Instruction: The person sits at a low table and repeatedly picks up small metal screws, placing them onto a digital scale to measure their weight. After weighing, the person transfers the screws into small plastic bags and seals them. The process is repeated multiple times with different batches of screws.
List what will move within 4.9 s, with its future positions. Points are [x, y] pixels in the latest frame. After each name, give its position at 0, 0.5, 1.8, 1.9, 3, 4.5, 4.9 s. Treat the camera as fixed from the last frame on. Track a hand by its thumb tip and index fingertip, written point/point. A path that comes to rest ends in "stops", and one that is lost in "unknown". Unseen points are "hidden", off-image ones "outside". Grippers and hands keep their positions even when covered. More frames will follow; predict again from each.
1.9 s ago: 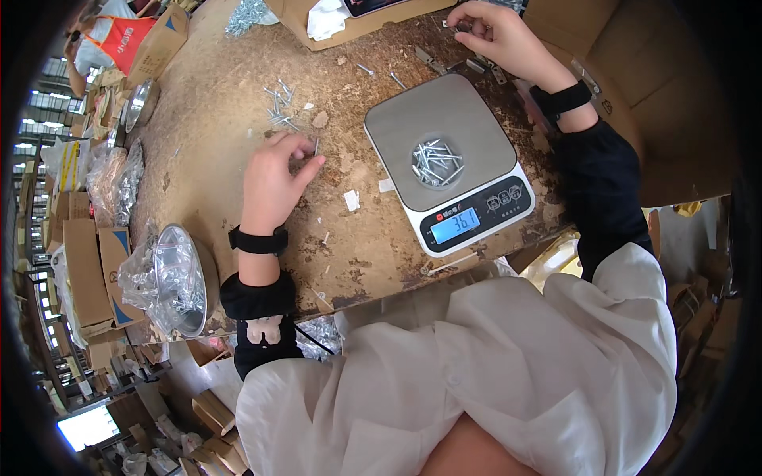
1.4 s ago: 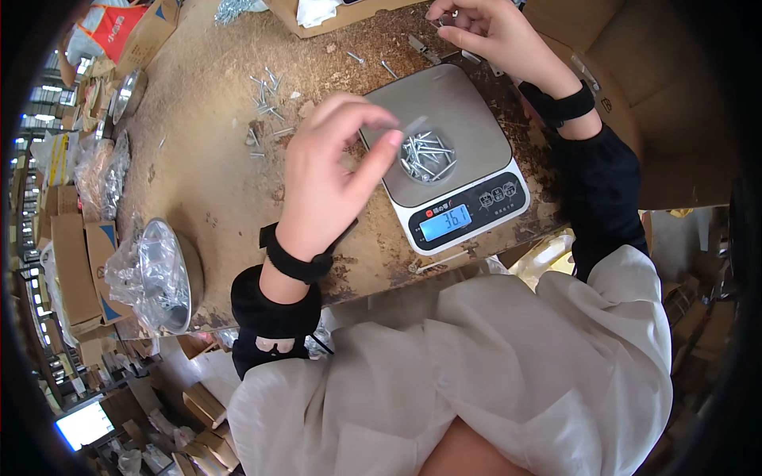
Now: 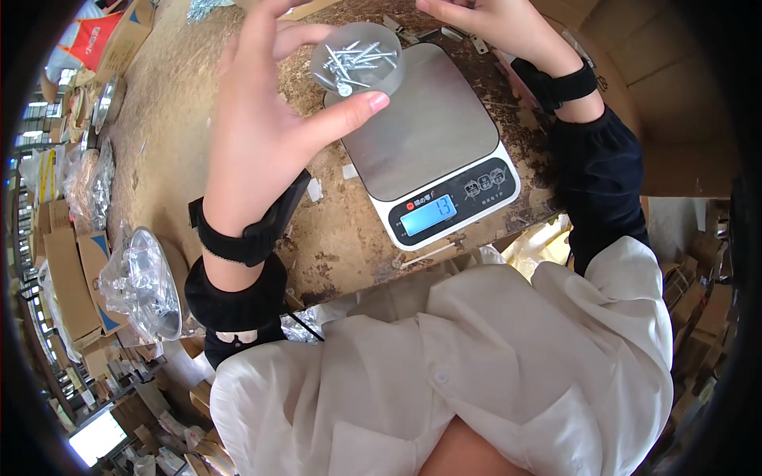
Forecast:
small translucent plastic cup: [358, 64] [393, 98] [405, 121] stops
small clear zip bag: hidden hidden hidden hidden [373, 77] [349, 231] [314, 195]
batch of silver screws: [355, 65] [392, 98] [395, 114] stops
left hand: [371, 103]/outside [396, 132]/[379, 28] [299, 131]/[245, 74] [294, 129]/[244, 77] [394, 224]/[360, 122] [337, 206]/[325, 203] [376, 230]/[351, 156]
right hand: [422, 2]/outside [420, 5]/outside [417, 83]/[396, 70] [421, 70]/[400, 58] [395, 101]/[420, 94] [405, 252]/[404, 243] [429, 195]/[321, 110]

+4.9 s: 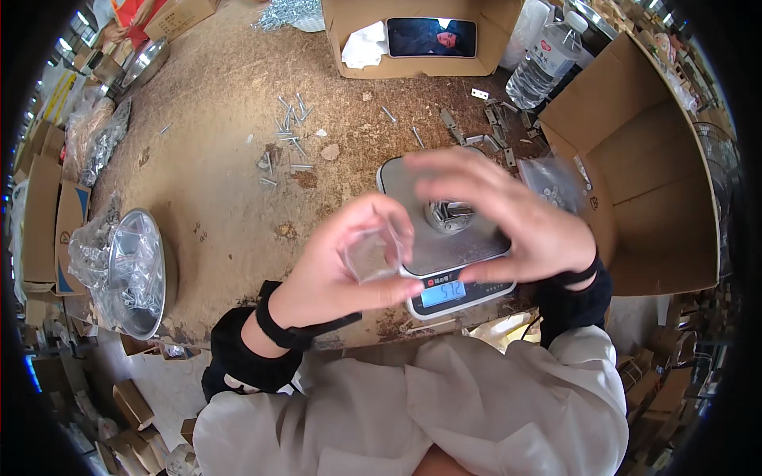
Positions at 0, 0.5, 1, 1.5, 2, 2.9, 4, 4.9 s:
small translucent plastic cup: [449, 212] [458, 219] [483, 228] [509, 172] [443, 174] stops
small clear zip bag: [373, 253] [416, 235] [446, 244] [441, 233] [430, 233] [444, 228] [442, 253] hidden
batch of silver screws: [446, 213] [456, 215] [450, 239] [442, 232] [430, 234] [444, 238] [437, 264] hidden
small metal plates: [457, 211] [457, 235] hidden hidden hidden hidden hidden hidden
left hand: [418, 295]/[415, 230] [434, 246]/[424, 204] [486, 272]/[483, 201] [476, 264]/[466, 223] [472, 258]/[451, 186] [435, 224]/[427, 224] [411, 238]/[405, 240] [334, 181]/[341, 160]
right hand: [462, 276]/[421, 190] [454, 242]/[427, 164] [462, 265]/[447, 160] [511, 171]/[474, 133] [474, 228]/[450, 184] [456, 240]/[479, 221] [474, 256]/[494, 254] [481, 192]/[485, 165]

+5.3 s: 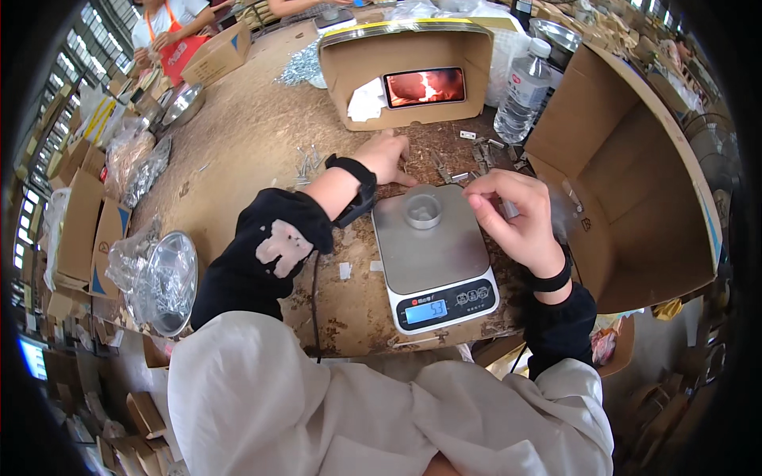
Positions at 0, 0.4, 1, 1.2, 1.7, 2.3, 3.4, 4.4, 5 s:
small translucent plastic cup: [423, 209] [423, 209] [423, 209] [423, 209] [423, 209] [381, 159] [304, 193] [326, 210] [322, 222]
batch of silver screws: [307, 163] [307, 163] [307, 163] [310, 161] [313, 199] [310, 211] [305, 206] [310, 220] [317, 217]
silver screw: [404, 167] [380, 171] hidden hidden hidden hidden hidden hidden hidden
left hand: [408, 182]/[402, 156] [372, 178]/[364, 173] [309, 142]/[301, 130] [328, 153]/[318, 140] [330, 199]/[327, 192] [309, 254]/[271, 194] [305, 192]/[307, 183] [317, 248]/[314, 195] [322, 233]/[318, 212]
right hand: [469, 199]/[472, 196] [463, 214]/[467, 213] [437, 247]/[435, 172] [439, 238]/[439, 166] [438, 248]/[432, 175] [393, 176]/[363, 129] [304, 222]/[300, 185] [330, 234]/[337, 199] [336, 239]/[310, 190]

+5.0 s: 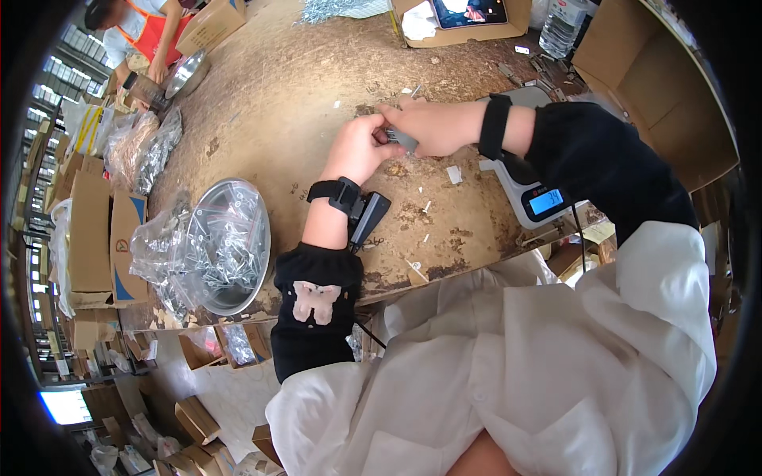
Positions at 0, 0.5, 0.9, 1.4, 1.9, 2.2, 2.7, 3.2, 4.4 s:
small translucent plastic cup: [401, 138] [411, 135] [512, 136] [520, 141] stops
batch of silver screws: [392, 136] [407, 138] [507, 133] [518, 138] stops
few silver screws: hidden hidden [408, 99] [408, 99] [414, 92] [530, 124] hidden hidden hidden
silver screw: hidden hidden hidden hidden hidden [447, 80] [403, 95] [520, 125] hidden
left hand: [398, 154]/[388, 133] [403, 130]/[407, 118] [391, 111]/[396, 105] [384, 118]/[366, 108] [399, 105]/[394, 100] [510, 127]/[501, 121] [397, 102]/[386, 98] [500, 121]/[491, 112] [478, 118]/[473, 119]
right hand: [418, 155]/[377, 110] [420, 155]/[394, 125] [520, 160]/[487, 111] [594, 70]/[559, 44] [607, 57]/[583, 40] [584, 63]/[564, 50] [573, 89]/[574, 87] [574, 116]/[581, 109] [588, 113]/[592, 107]

